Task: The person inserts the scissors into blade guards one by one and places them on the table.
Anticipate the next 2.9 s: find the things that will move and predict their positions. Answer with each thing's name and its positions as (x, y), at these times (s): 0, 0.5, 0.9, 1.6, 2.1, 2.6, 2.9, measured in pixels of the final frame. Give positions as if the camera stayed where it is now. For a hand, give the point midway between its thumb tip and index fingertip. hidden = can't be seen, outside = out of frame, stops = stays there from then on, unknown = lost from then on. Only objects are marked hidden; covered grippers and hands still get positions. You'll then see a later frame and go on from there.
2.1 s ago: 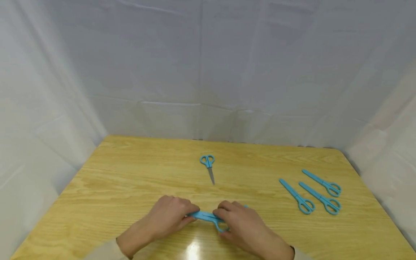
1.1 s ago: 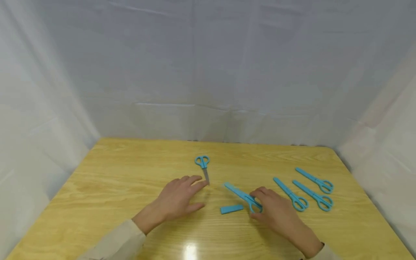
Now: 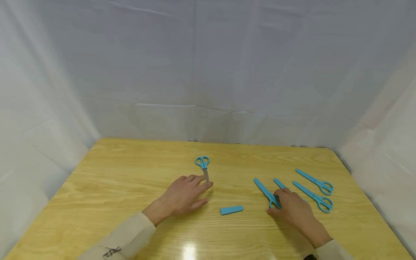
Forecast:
left hand: (205, 190) (199, 188) (195, 179) (194, 168) (198, 165) (203, 163) (202, 167)
right hand: (262, 202) (260, 198) (245, 200) (229, 208) (228, 207) stops

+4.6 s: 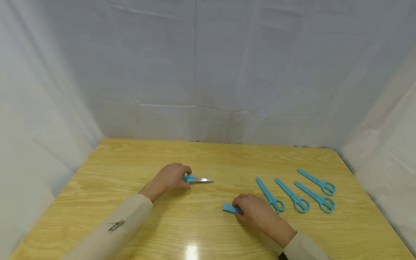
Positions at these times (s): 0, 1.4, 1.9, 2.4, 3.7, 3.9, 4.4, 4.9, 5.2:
blue-handled scissors: (194, 180) (184, 193) (183, 194) (183, 195) (188, 198) (188, 198) (187, 198) (193, 202) (195, 202)
blue blade guard: (233, 209) (235, 198) (234, 195) (234, 194) (222, 197) (221, 198) (221, 199) (214, 201) (212, 201)
left hand: (185, 178) (175, 192) (174, 194) (174, 194) (179, 196) (179, 197) (178, 197) (184, 201) (186, 200)
right hand: (228, 209) (229, 198) (228, 196) (229, 192) (220, 193) (219, 194) (220, 195) (214, 197) (212, 198)

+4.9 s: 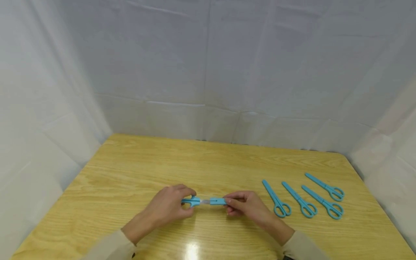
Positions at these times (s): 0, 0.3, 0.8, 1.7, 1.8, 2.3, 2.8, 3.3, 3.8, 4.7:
blue-handled scissors: (198, 201) (200, 202) (201, 202) (204, 204) (204, 204) (204, 204) (205, 211) (207, 217) (208, 198) (211, 217)
blue blade guard: (220, 201) (218, 202) (218, 203) (216, 204) (216, 205) (217, 205) (219, 208) (221, 208) (217, 183) (207, 200)
left hand: (189, 200) (191, 199) (193, 200) (198, 201) (198, 202) (200, 203) (196, 201) (195, 210) (196, 196) (199, 191)
right hand: (219, 198) (218, 198) (218, 200) (217, 201) (216, 201) (218, 200) (220, 202) (219, 196) (208, 206) (211, 218)

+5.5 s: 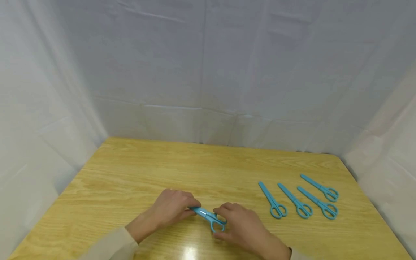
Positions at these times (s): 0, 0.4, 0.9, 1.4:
blue-handled scissors: (212, 218) (214, 222) (240, 207) (254, 203)
blue blade guard: (200, 211) (202, 215) (231, 194) (249, 191)
left hand: (193, 211) (197, 213) (200, 195) (202, 197)
right hand: (209, 221) (212, 224) (234, 213) (248, 209)

